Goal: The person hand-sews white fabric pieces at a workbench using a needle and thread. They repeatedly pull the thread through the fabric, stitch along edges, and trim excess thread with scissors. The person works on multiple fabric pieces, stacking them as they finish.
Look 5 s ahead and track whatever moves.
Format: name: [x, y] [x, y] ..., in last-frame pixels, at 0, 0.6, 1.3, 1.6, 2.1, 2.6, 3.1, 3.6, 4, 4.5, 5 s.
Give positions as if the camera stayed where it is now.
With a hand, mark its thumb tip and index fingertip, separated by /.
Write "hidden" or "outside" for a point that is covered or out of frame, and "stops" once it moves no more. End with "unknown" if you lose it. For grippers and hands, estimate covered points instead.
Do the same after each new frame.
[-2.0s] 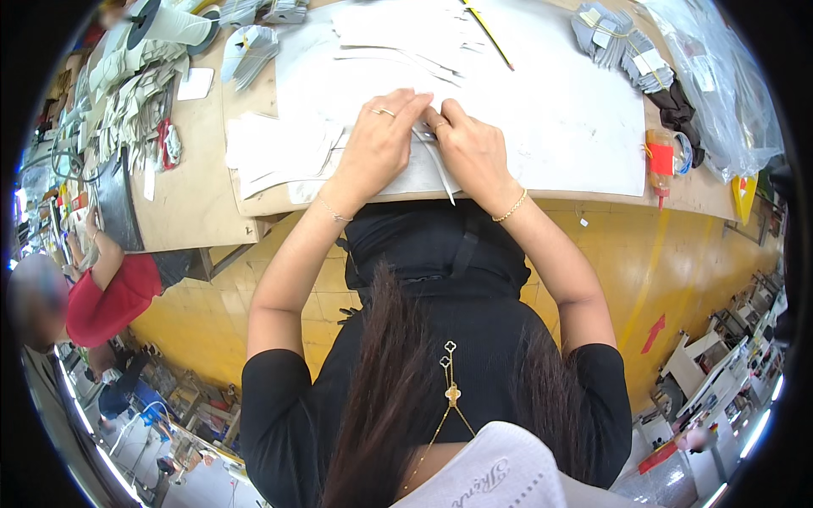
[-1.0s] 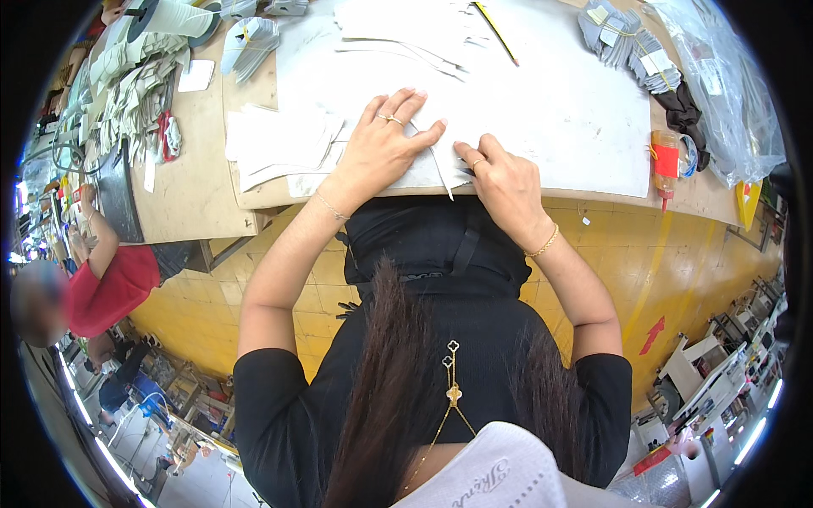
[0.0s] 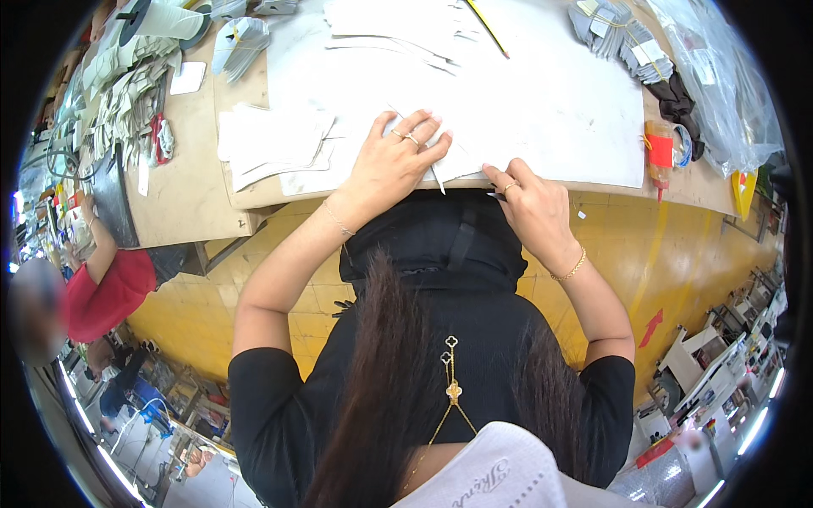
black thread snips: [497, 194] [497, 195] [535, 159] [536, 140] [506, 135] [474, 132] [436, 150] [504, 159] [649, 112] [485, 160] [497, 145]
white curved fabric piece: [413, 159] [418, 155] [405, 181] [387, 186] [360, 191] [348, 205] [351, 207] [286, 192] [378, 192] [412, 190] [411, 184]
thin white tape strip: [465, 174] [465, 173] [487, 156] [495, 133] [476, 143] [431, 145] [392, 156] [466, 155] [466, 148] [465, 140] [465, 132]
left hand: [423, 153]/[446, 134] [447, 161]/[464, 137] [431, 151]/[419, 154] [410, 150]/[399, 167] [378, 153]/[381, 164] [367, 176]/[357, 193] [367, 183]/[356, 195] [269, 165]/[283, 188] [397, 162]/[389, 169] [435, 161]/[429, 164] [431, 158]/[424, 160]
right hand: [502, 187]/[490, 170] [509, 186]/[495, 168] [502, 153]/[505, 131] [509, 132]/[506, 111] [483, 157]/[475, 138] [444, 131]/[443, 125] [405, 152]/[412, 141] [483, 147]/[487, 146] [634, 99]/[639, 91] [491, 171]/[483, 137] [490, 154]/[489, 122]

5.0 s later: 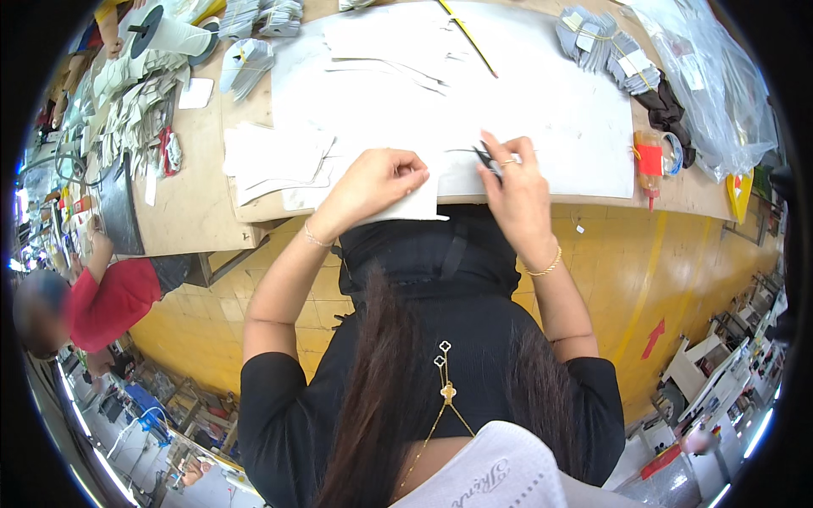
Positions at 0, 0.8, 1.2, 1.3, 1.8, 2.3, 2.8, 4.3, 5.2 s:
black thread snips: [488, 161] [500, 138] [630, 154] [668, 169] [477, 139] [434, 123] [431, 124] [479, 154] [528, 176]
white curved fabric piece: [406, 201] [380, 51] stops
white curved fabric piece: hidden [287, 149] [280, 151] [307, 155] [434, 163] [436, 177] [435, 176] [437, 167] [465, 184]
thin white tape strip: [457, 150] [574, 125] [632, 118] [646, 118] [521, 118] [407, 137] [407, 134] [456, 165] [490, 181]
left hand: [425, 175]/[419, 177] [252, 150]/[229, 143] [271, 151]/[255, 146] [307, 169]/[296, 161] [408, 167]/[402, 142] [412, 173]/[405, 148] [410, 172]/[404, 148] [398, 173]/[443, 156] [442, 202]/[463, 165]
right hand: [481, 171]/[480, 140] [488, 140]/[489, 128] [606, 127]/[609, 124] [644, 138]/[647, 137] [448, 146]/[453, 151] [413, 135]/[425, 145] [415, 134]/[425, 145] [464, 162]/[480, 163] [509, 181]/[522, 186]

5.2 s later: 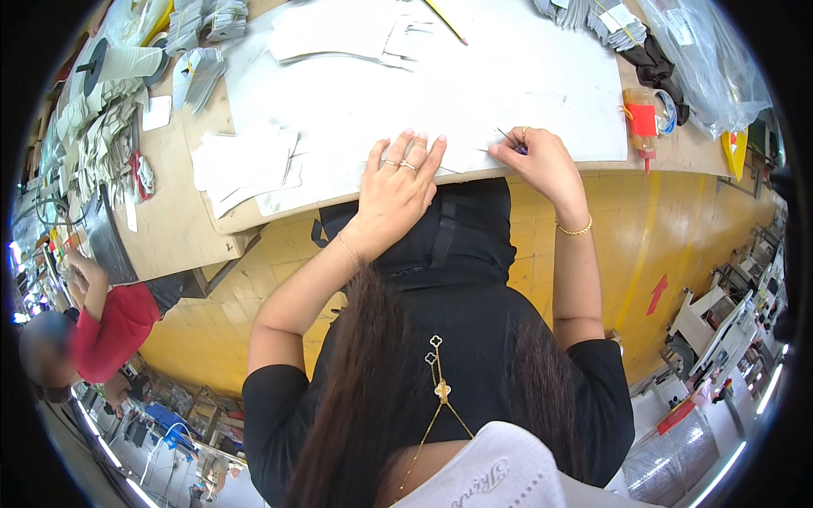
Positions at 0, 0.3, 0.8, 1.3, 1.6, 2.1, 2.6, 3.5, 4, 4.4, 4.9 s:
black thread snips: [513, 141] [506, 136] [488, 84] [500, 138] [496, 138] [489, 139] [457, 90] [461, 136] [478, 135] [471, 148] [469, 148]
white curved fabric piece: [447, 155] [445, 149] [448, 145] [441, 153] [439, 153] [438, 156] [439, 143] [441, 137] [444, 136] [441, 138] [441, 142]
thin white tape strip: [473, 150] [476, 145] [479, 95] [483, 107] [480, 106] [479, 112] [431, 78] [433, 106] [445, 113] [442, 117] [448, 125]
left hand: [424, 177]/[441, 136] [426, 170]/[456, 134] [457, 128]/[474, 104] [457, 119]/[471, 104] [454, 114]/[467, 104] [469, 108]/[464, 91] [415, 112]/[427, 92] [416, 132]/[415, 105] [417, 131]/[421, 97] [419, 130]/[422, 97] [411, 136]/[437, 111]
right hand: [493, 148]/[507, 152] [490, 143]/[508, 147] [488, 88]/[496, 77] [509, 139]/[495, 115] [503, 137]/[491, 113] [502, 140]/[485, 110] [462, 91]/[441, 74] [468, 132]/[455, 119] [477, 131]/[468, 117] [482, 142]/[466, 131] [483, 143]/[465, 130]

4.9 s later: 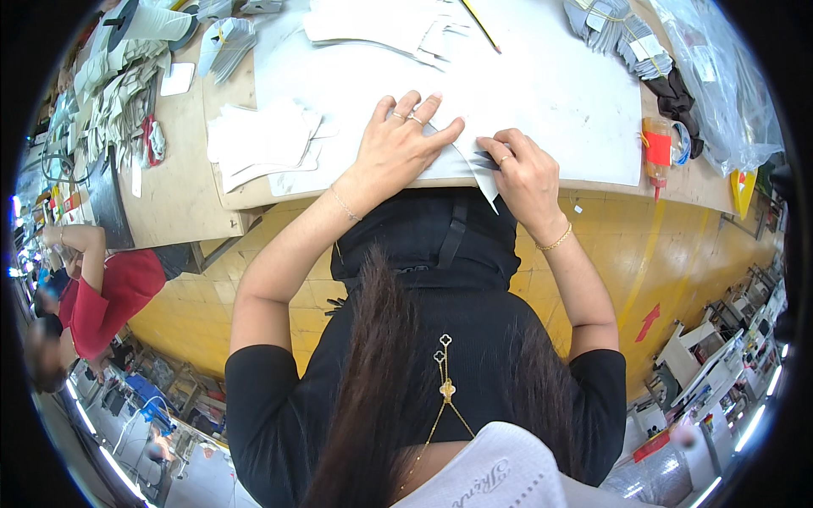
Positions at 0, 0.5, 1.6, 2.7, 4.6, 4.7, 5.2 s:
black thread snips: [488, 160] [490, 159] [522, 166] [527, 126] [679, 414] [666, 420] [671, 391]
white curved fabric piece: [461, 150] [462, 152] [447, 149] [434, 140] stops
long length of white tape: hidden hidden hidden hidden [604, 269] [578, 284] [581, 260]
left hand: [431, 141]/[461, 119] [422, 137]/[468, 126] [414, 150]/[444, 124] [179, 14]/[183, 23] [146, 27]/[174, 7] [140, 24]/[162, 3] [543, 30]/[558, 43]
right hand: [501, 156]/[486, 141] [497, 154]/[488, 142] [511, 162]/[506, 140] [501, 114]/[508, 106] [692, 420]/[687, 421] [681, 417]/[676, 419] [621, 319]/[613, 328]

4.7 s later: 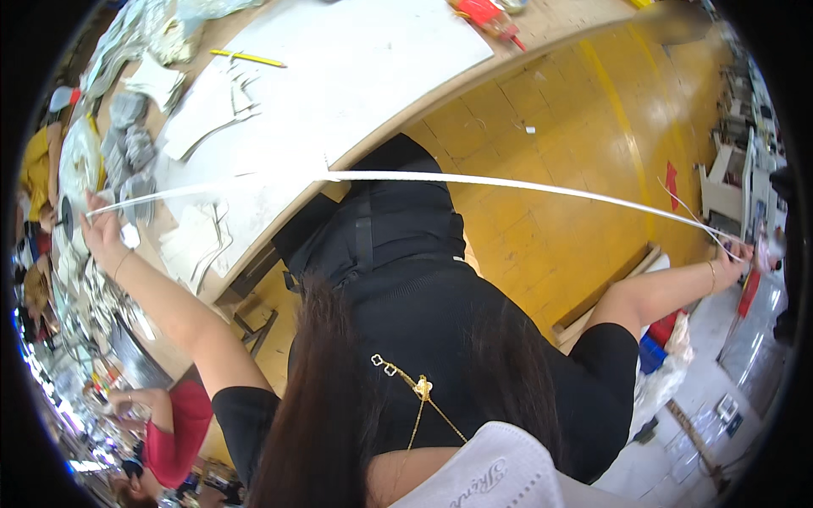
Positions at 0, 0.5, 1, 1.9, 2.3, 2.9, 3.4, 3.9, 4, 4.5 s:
black thread snips: [737, 258] [709, 220] [420, 59] hidden hidden [286, 77] [92, 193] [96, 206] [94, 206] [190, 199]
long length of white tape: [445, 178] [434, 156] [404, 123] [440, 235] [423, 157] [210, 274] [188, 243] [195, 229] [217, 230] [202, 201]
left hand: [82, 215]/[89, 193] [200, 67]/[236, 49] [612, 221]/[606, 201] [87, 237]/[86, 210] [98, 254]/[94, 243] [200, 295]/[194, 280] [258, 291]/[254, 287] [270, 278]/[266, 275] [268, 275]/[263, 272] [223, 223]/[210, 216]
right hand: [749, 244]/[745, 250] [629, 195]/[628, 210] [378, 90]/[395, 129] [778, 271]/[779, 282] [649, 186]/[654, 185] [281, 109]/[267, 82] [100, 189]/[89, 192] [105, 203]/[95, 212] [103, 204]/[94, 210] [193, 242]/[195, 230]

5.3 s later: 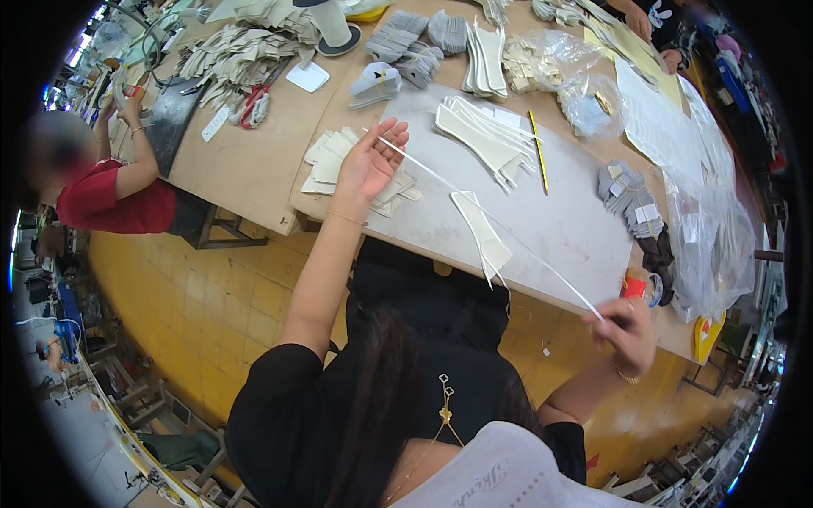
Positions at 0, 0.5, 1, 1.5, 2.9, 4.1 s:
black thread snips: [619, 323] [646, 367] [536, 279] [520, 255] [519, 257] [503, 272]
white curved fabric piece: [483, 234] [483, 234] [483, 234] [472, 232] [471, 232] [447, 243]
long length of white tape: [495, 225] [538, 292] [499, 277] [494, 246] [503, 255] [497, 262]
left hand: [375, 125]/[395, 121] [511, 259]/[526, 244] [503, 277]/[516, 240] [471, 269]/[485, 247] [479, 263]/[498, 244] [487, 261]/[487, 257]
right hand: [594, 322]/[584, 323] [626, 353]/[633, 340] [506, 272]/[500, 267] [503, 249]/[502, 264] [507, 260]/[516, 270] [499, 274]/[510, 261]

